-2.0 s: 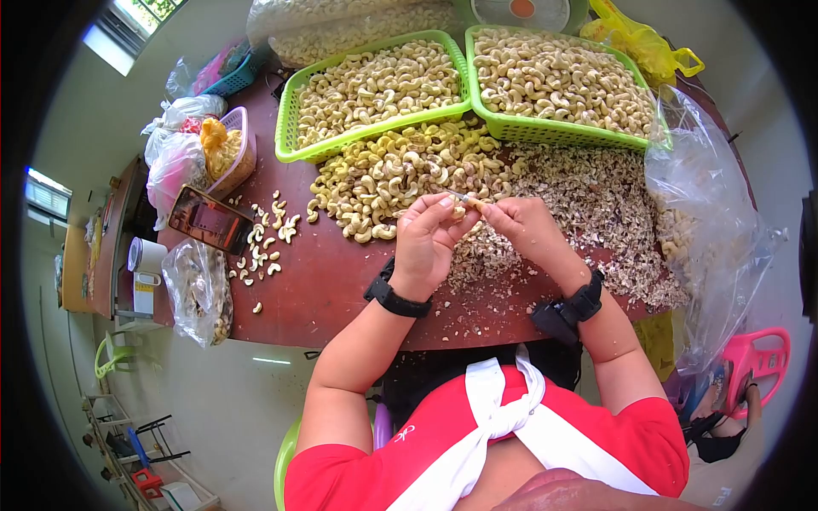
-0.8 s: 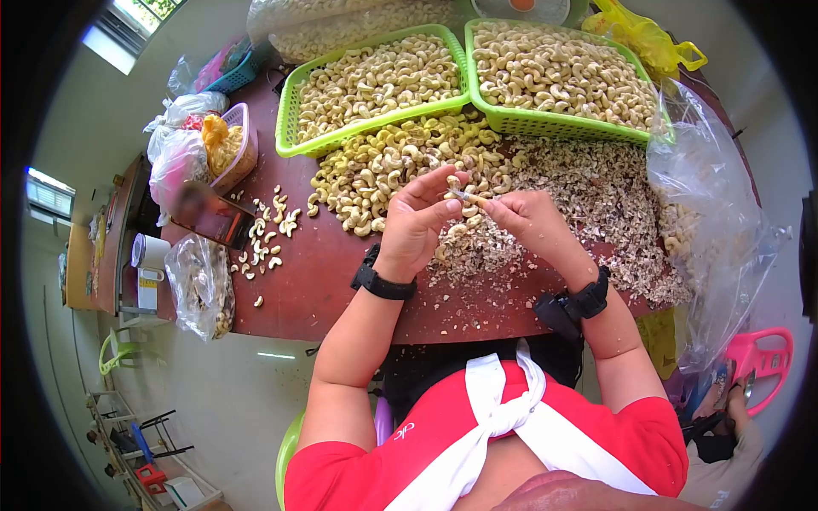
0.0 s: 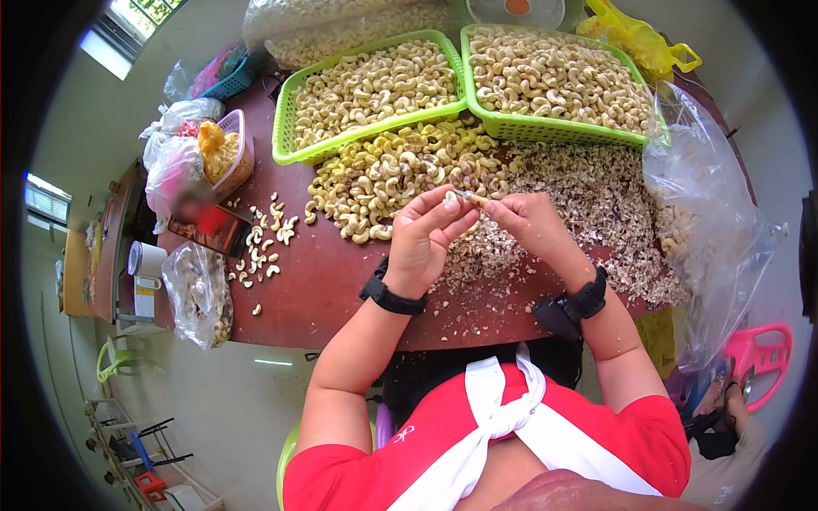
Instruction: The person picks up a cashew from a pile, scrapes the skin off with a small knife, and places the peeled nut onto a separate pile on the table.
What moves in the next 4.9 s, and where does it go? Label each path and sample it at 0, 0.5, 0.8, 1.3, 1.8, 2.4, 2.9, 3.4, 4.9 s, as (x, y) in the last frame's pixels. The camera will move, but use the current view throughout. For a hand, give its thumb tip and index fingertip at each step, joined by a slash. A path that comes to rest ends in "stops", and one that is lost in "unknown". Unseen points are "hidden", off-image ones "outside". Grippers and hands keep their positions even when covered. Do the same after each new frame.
left hand: (451, 204)/(451, 187) (458, 217)/(451, 189) (450, 221)/(445, 202) (454, 223)/(451, 195) (444, 200)/(435, 208) (449, 209)/(449, 183) (449, 207)/(442, 181) (449, 201)/(447, 177) (449, 200)/(449, 181)
right hand: (489, 207)/(506, 224) (484, 215)/(501, 228) (482, 218)/(500, 232) (480, 221)/(501, 235) (485, 213)/(508, 232) stops

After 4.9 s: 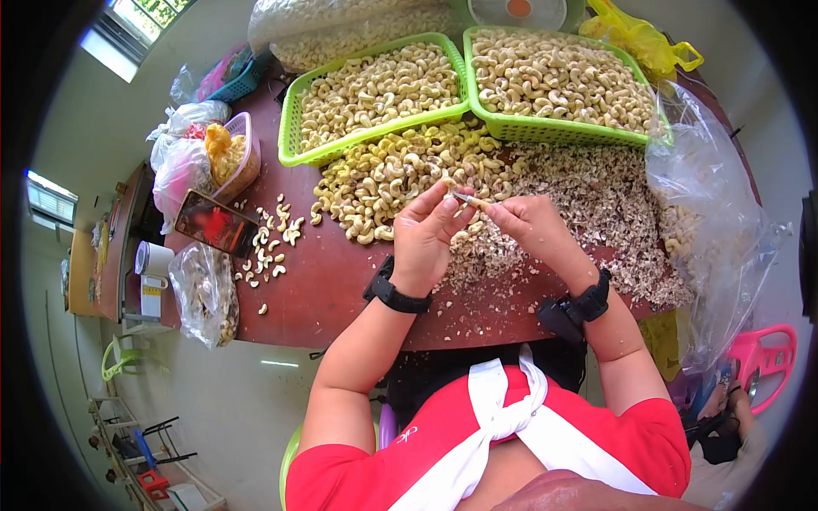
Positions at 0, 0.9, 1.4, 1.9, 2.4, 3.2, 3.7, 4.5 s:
small wooden-handled knife: (476, 202) (475, 208) (481, 198) (472, 211) (468, 221) (479, 200) (476, 203) (475, 207)
cashew nut: (450, 187) (451, 196) (451, 198) (452, 203) (444, 216) (450, 198) (449, 191) (447, 186)
left hand: (451, 200)/(451, 182) (448, 204)/(449, 195) (445, 203)/(449, 197) (448, 208)/(450, 201) (440, 214)/(442, 216) (442, 201)/(443, 198) (443, 204)/(445, 195) (448, 202)/(443, 177)
right hand: (489, 210)/(507, 227) (485, 215)/(501, 228) (492, 205)/(512, 225) (485, 215)/(501, 229) (479, 224)/(500, 241) (489, 208)/(508, 228) stops

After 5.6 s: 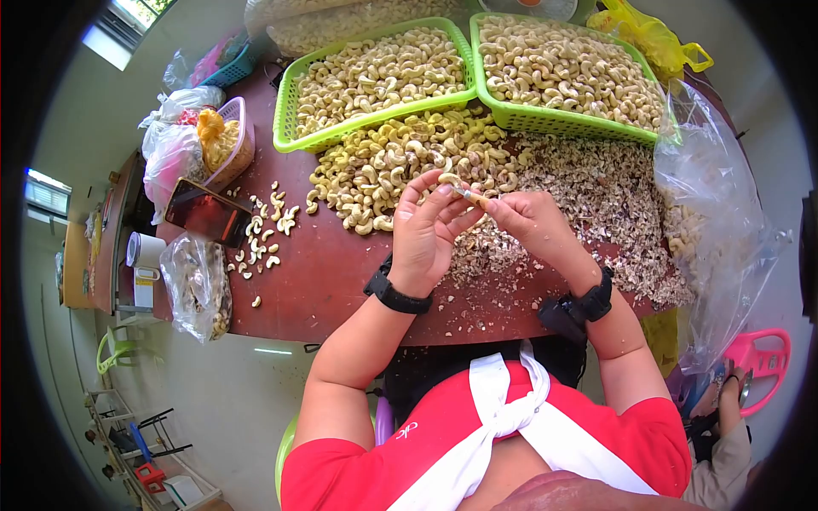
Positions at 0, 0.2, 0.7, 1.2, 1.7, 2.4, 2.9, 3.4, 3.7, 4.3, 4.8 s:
small wooden-handled knife: (476, 199) (478, 196) (482, 196) (481, 199) (479, 198) (474, 199) (480, 192) (490, 189) (484, 197) (482, 194) (477, 196)
left hand: (446, 190)/(442, 173) (448, 192)/(445, 170) (455, 193)/(451, 168) (456, 197)/(453, 171) (451, 199)/(454, 175) (444, 194)/(450, 179) (433, 196)/(443, 191) (450, 191)/(448, 170) (448, 189)/(448, 166) (457, 192)/(457, 175) (454, 191)/(451, 174)

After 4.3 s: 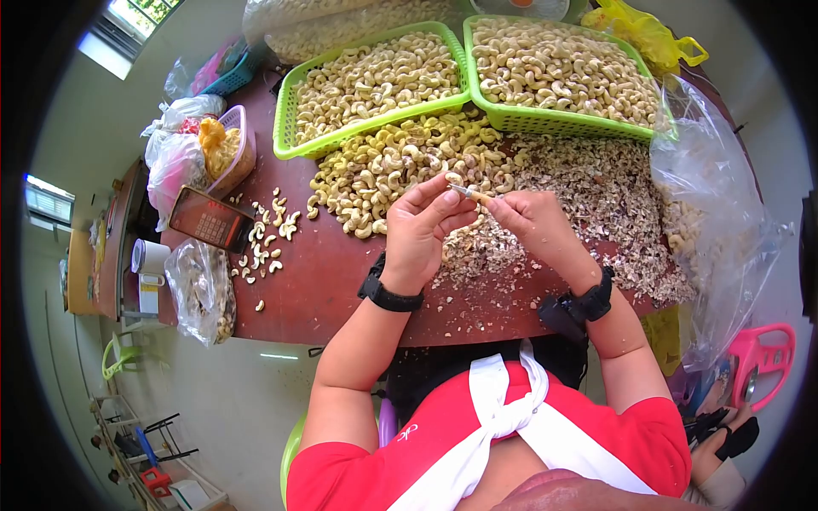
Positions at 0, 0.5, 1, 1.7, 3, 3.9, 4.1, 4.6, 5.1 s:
small wooden-handled knife: (477, 195) (471, 198) (472, 199) (492, 183) (488, 189) (483, 189) stops
right hand: (490, 205)/(506, 220) (486, 208)/(502, 223) (483, 208)/(501, 224) (506, 192)/(520, 213) (498, 194)/(520, 216) stops

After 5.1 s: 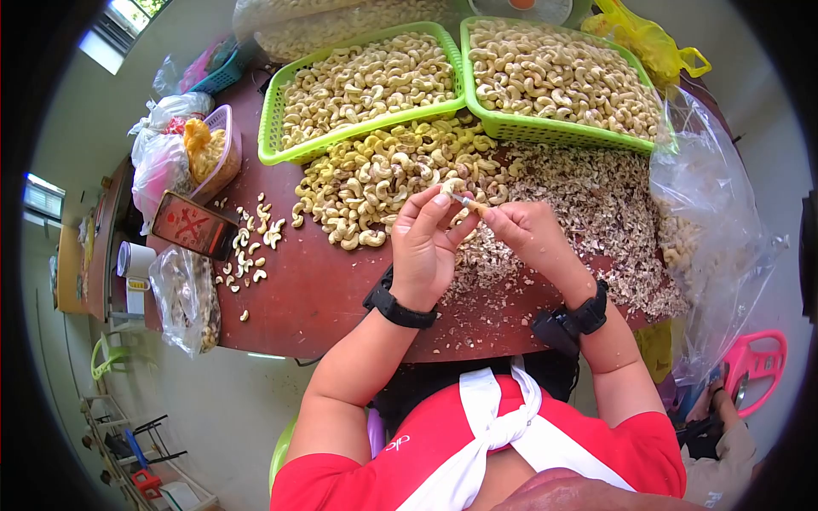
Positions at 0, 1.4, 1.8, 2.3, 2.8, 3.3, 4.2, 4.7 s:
cashew nut: (452, 185) (456, 193) (455, 191) (449, 192) (448, 193) (449, 205) (452, 200) (449, 192)

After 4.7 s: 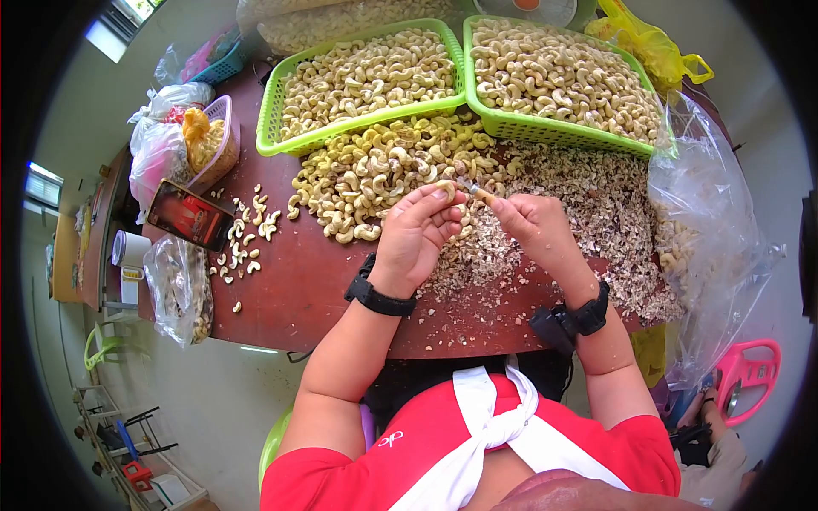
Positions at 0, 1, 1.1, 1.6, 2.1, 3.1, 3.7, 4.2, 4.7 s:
left hand: (438, 193)/(447, 185) (447, 201)/(444, 187) (447, 204)/(444, 188) (439, 199)/(433, 196) (435, 206)/(438, 189) (434, 196)/(443, 181) (447, 206)/(447, 186) (430, 182)/(444, 181) (434, 191)/(442, 167)
right hand: (495, 203)/(512, 228) (484, 212)/(504, 232) (483, 213)/(503, 233) (503, 194)/(515, 218) (500, 194)/(513, 216) (490, 204)/(510, 227) (481, 213)/(499, 229) (490, 205)/(509, 227) (487, 208)/(508, 230)

